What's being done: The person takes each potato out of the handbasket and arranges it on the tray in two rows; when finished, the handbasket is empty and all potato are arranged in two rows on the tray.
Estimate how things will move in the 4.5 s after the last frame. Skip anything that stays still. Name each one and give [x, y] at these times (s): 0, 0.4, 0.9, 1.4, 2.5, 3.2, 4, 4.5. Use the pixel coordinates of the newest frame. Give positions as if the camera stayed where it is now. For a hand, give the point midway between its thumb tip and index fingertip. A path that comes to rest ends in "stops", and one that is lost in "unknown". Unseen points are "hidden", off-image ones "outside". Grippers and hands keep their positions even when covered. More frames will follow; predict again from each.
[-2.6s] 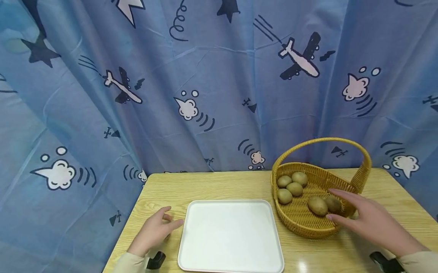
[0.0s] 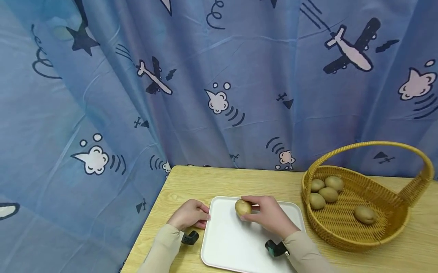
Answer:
brown potato: [244, 208] [231, 209] stops
brown potato: [365, 215] [365, 215] [365, 215] [365, 215] [365, 215] [362, 214] [346, 209] [289, 211]
right hand: [248, 206] [235, 208] [233, 209] [233, 208] [374, 210] [368, 210] [352, 208] [294, 210]

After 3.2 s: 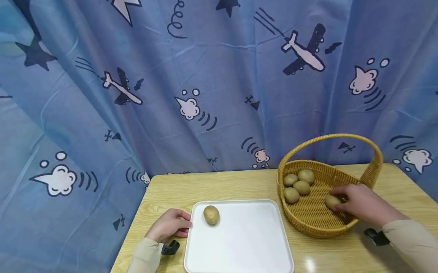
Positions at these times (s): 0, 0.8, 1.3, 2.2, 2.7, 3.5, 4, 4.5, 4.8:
brown potato: [333, 202] [318, 200] [265, 208] [236, 214] stops
right hand: [337, 199] [321, 199] [268, 206] [239, 212] [238, 213] [238, 213] [256, 212] [312, 185] [313, 173]

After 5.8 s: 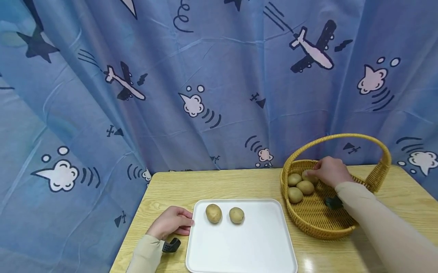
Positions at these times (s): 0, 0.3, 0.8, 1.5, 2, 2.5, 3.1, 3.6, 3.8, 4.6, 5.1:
brown potato: [309, 176] [309, 175] [314, 172] [270, 208] [256, 212] [256, 215] [262, 220] [260, 214] stops
right hand: [317, 175] [316, 175] [321, 168] [278, 205] [263, 209] [263, 213] [268, 217] [267, 211] [268, 209] [269, 212] [273, 213]

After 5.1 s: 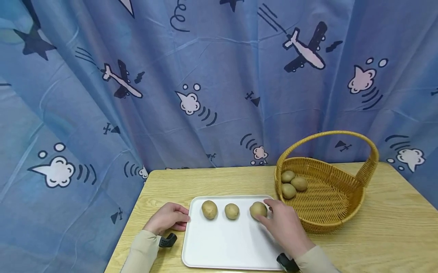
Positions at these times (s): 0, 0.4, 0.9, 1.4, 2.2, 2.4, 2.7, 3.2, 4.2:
brown potato: [299, 184] [299, 184] [299, 184] [299, 183] [300, 184] [301, 183] [303, 185] [275, 208] [204, 238]
right hand: [268, 208] [299, 189] [309, 174] [309, 177] [308, 184] [308, 181] [309, 183] [281, 207] [209, 236]

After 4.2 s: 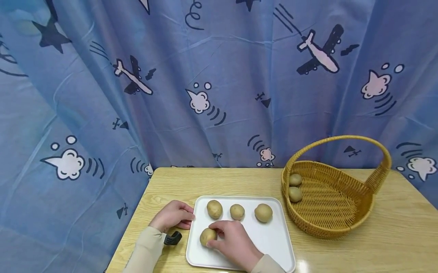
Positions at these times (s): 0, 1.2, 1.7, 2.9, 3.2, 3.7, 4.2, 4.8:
brown potato: [295, 194] [295, 194] [295, 194] [295, 194] [295, 195] [296, 195] [305, 189] [272, 213]
right hand: [214, 236] [218, 239] [233, 231] [305, 190] [303, 194] [302, 195] [313, 190] [280, 213]

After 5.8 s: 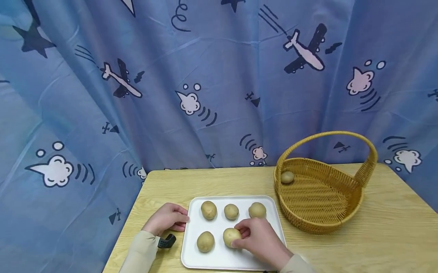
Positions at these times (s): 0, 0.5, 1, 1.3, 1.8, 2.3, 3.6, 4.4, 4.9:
brown potato: [287, 177] [287, 177] [287, 177] [287, 177] [287, 177] [287, 177] [287, 178] [296, 180] [289, 208]
right hand: [240, 238] [238, 240] [239, 239] [241, 238] [289, 198] [302, 173] [293, 176] [301, 179] [294, 206]

